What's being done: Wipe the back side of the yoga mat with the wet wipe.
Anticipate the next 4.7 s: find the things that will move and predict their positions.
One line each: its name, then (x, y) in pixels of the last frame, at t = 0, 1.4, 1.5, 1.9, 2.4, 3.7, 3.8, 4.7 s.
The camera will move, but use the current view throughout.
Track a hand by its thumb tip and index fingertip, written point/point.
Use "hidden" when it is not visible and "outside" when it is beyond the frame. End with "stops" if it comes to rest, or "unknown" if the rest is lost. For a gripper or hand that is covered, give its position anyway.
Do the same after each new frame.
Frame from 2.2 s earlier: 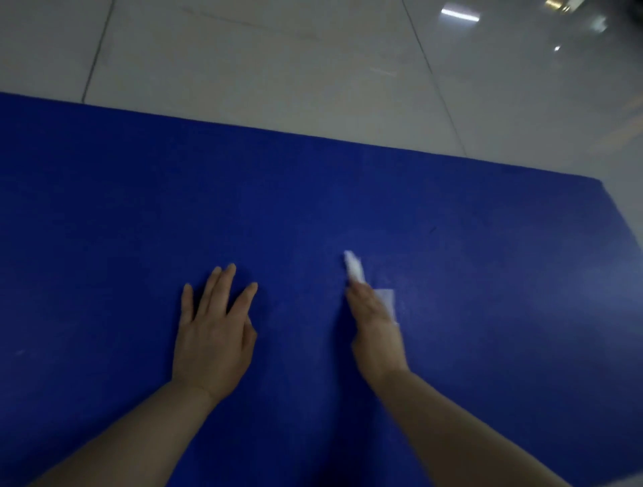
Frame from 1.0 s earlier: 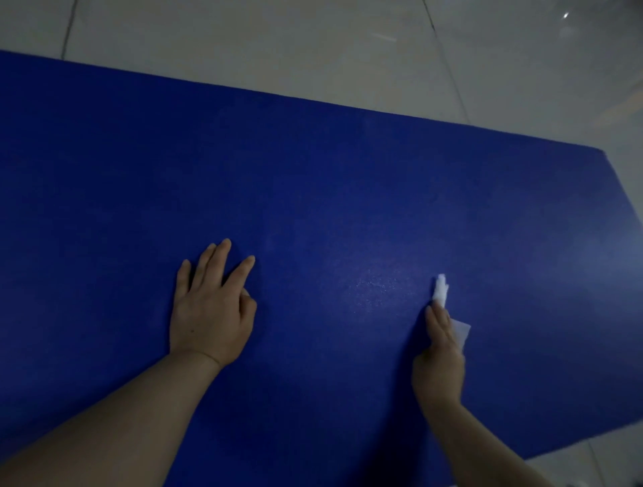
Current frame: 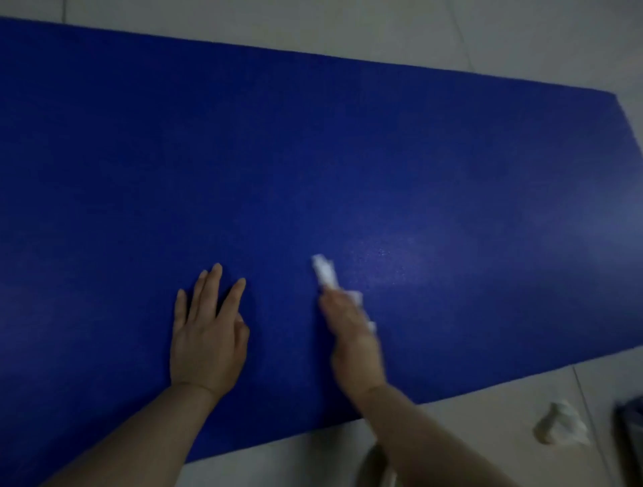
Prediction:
white wet wipe: (329, 279) (254, 348) (266, 347) (377, 266) (398, 263) (452, 120) (429, 79) (448, 61)
left hand: (234, 314)/(233, 283) (223, 320)/(230, 284) (223, 321)/(230, 284) (225, 314)/(232, 273) (293, 307)/(298, 282) (371, 140)/(353, 127) (369, 143)/(351, 134) (362, 140)/(347, 123)
right hand: (344, 332)/(333, 293) (252, 408)/(241, 361) (272, 408)/(259, 371) (378, 317)/(361, 273) (429, 286)/(404, 266) (459, 131)/(452, 103) (433, 108)/(427, 67) (445, 98)/(446, 67)

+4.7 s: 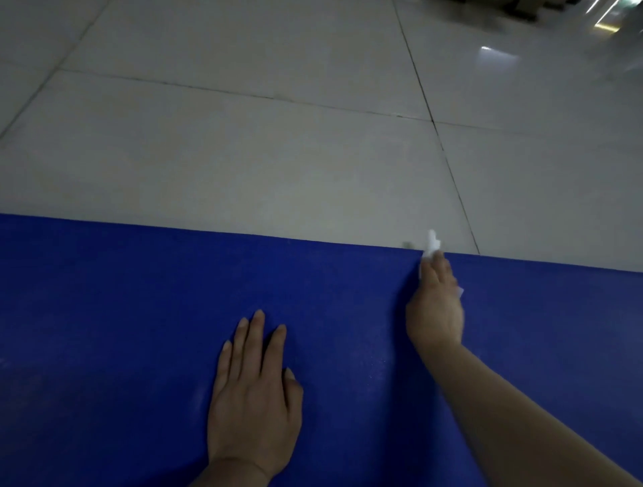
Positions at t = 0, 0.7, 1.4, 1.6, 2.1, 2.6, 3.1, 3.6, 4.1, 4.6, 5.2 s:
white wet wipe: (433, 246) (379, 251) (319, 302) (454, 292) (445, 312) (328, 326) (323, 326) (367, 349) (410, 357) (423, 398) (343, 427)
left hand: (285, 369)/(276, 329) (281, 368)/(271, 332) (281, 368)/(272, 331) (283, 365)/(272, 330) (281, 366)/(271, 330) (279, 361)/(279, 327) (238, 434)/(242, 380) (236, 432)/(242, 381) (238, 431)/(242, 379) stops
right hand: (429, 294)/(431, 252) (380, 296)/(378, 252) (346, 360)/(322, 314) (458, 354)/(455, 295) (464, 387)/(444, 317) (329, 396)/(315, 346) (307, 368)/(318, 319) (379, 421)/(363, 351) (415, 426)/(415, 358) (424, 482)/(423, 403) outside/(342, 438)

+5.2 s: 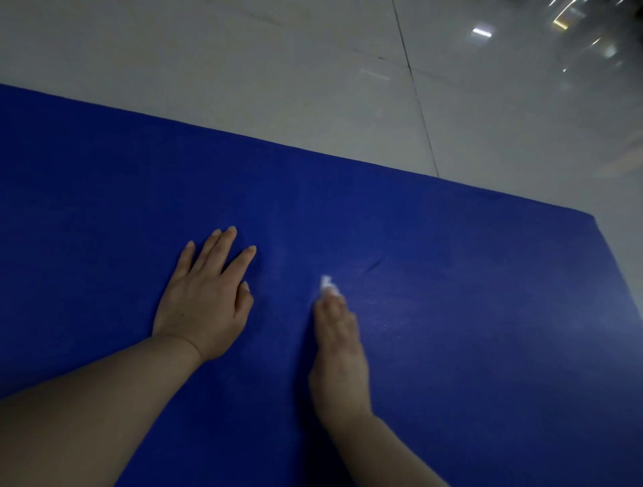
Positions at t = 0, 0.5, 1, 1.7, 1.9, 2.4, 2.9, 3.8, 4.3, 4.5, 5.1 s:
white wet wipe: (329, 286) (390, 298) (390, 300) (291, 365) (414, 343) (377, 348) (316, 368) (331, 402) (333, 432) (423, 408) outside
left hand: (244, 281)/(243, 248) (244, 282)/(244, 249) (253, 328)/(260, 291) (267, 380)/(270, 338) (266, 379)/(270, 339) (266, 379)/(269, 338) (266, 380)/(269, 338) (266, 379)/(269, 338) (267, 378)/(270, 337) (267, 378)/(270, 336) outside/(253, 471)
right hand: (341, 350)/(327, 293) (392, 362)/(387, 306) (390, 356)/(390, 305) (315, 426)/(294, 373) (428, 413)/(420, 348) (400, 419)/(383, 353) (346, 434)/(320, 379) (338, 461)/(329, 409) outside/(337, 437) outside/(424, 416) outside

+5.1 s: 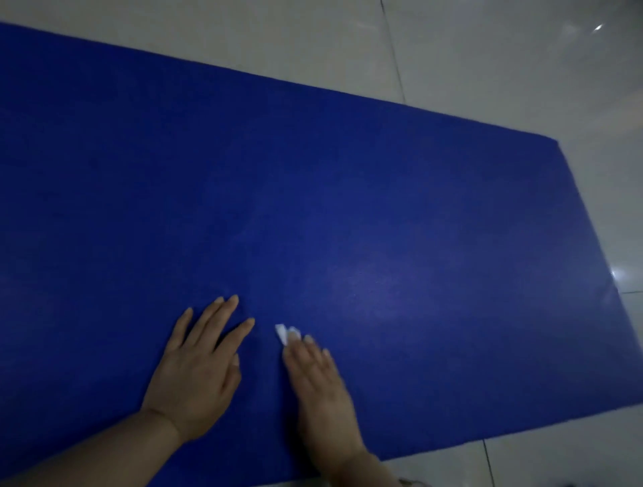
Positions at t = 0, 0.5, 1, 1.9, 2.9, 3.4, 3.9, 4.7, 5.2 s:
white wet wipe: (286, 333) (278, 360) (297, 368) (287, 375) (393, 299) (405, 226) (416, 160) (346, 87) (393, 107)
left hand: (236, 348)/(241, 325) (243, 352)/(244, 322) (243, 352)/(243, 322) (244, 351)/(243, 320) (238, 329)/(251, 317) (338, 185)/(343, 165) (339, 147)/(334, 131) (337, 150)/(330, 142) (337, 150)/(332, 142)
right hand: (312, 388)/(290, 338) (298, 404)/(284, 362) (305, 420)/(296, 373) (292, 431)/(281, 383) (404, 360)/(392, 295) unknown

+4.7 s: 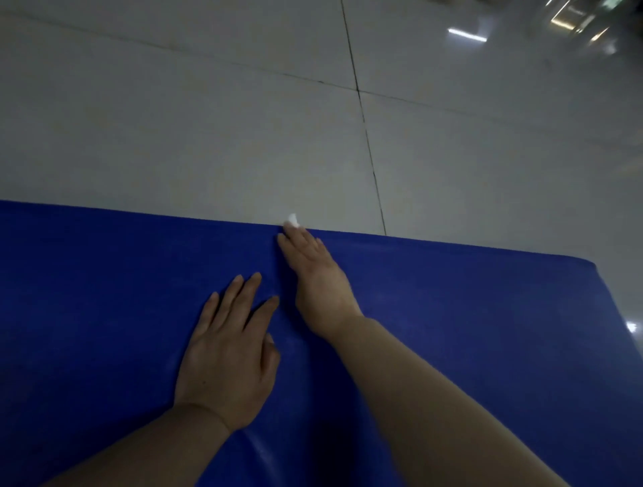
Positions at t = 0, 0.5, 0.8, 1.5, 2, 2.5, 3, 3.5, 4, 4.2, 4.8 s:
white wet wipe: (292, 221) (362, 247) (471, 281) (370, 316) (415, 341) (452, 358) (460, 391) (421, 406) (339, 442) (408, 416) (474, 418)
left hand: (266, 335)/(267, 303) (268, 332)/(270, 302) (267, 331)/(269, 300) (268, 330)/(267, 299) (268, 329)/(266, 297) (268, 329)/(266, 294) (269, 330)/(268, 291) (264, 335)/(270, 305) (304, 456)/(299, 398) stops
right hand: (313, 276)/(289, 227) (370, 294)/(360, 250) (476, 341)/(473, 279) (387, 383)/(369, 326) (424, 412)/(412, 351) (453, 435)/(444, 365) (458, 459)/(448, 397) (443, 485)/(418, 419) outside/(342, 451) outside/(408, 430) outside/(474, 432)

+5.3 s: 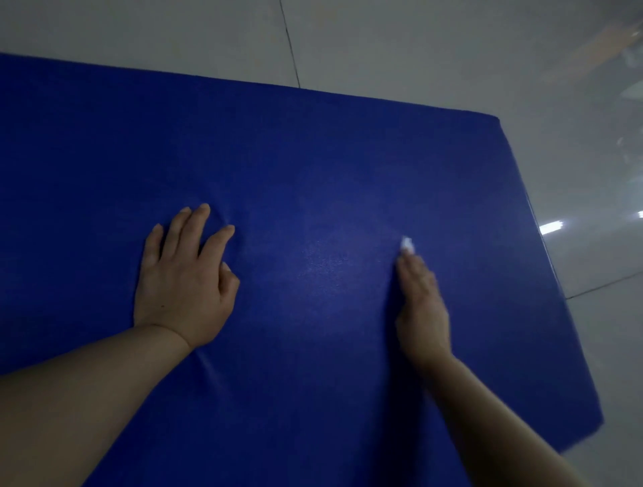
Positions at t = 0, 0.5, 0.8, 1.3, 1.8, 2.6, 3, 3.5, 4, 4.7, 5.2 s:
white wet wipe: (407, 246) (385, 261) (368, 285) (299, 330) (274, 325) (447, 304) (313, 345) (380, 346) (441, 346) (399, 404) (450, 404)
left hand: (221, 263)/(219, 230) (219, 316)/(220, 278) (222, 359)/(220, 315) (222, 361)/(222, 315) (222, 363)/(221, 315) (222, 361)/(218, 315) (219, 361)/(220, 314) (216, 431)/(215, 381) (218, 433)/(211, 376) stops
right hand: (417, 303)/(405, 251) (384, 306)/(380, 265) (400, 352)/(372, 295) (342, 368)/(306, 336) (315, 379)/(281, 337) (446, 369)/(442, 311) (344, 421)/(309, 367) (294, 402)/(314, 338) (438, 406)/(445, 344) (407, 468)/(394, 405) (452, 463)/(455, 405)

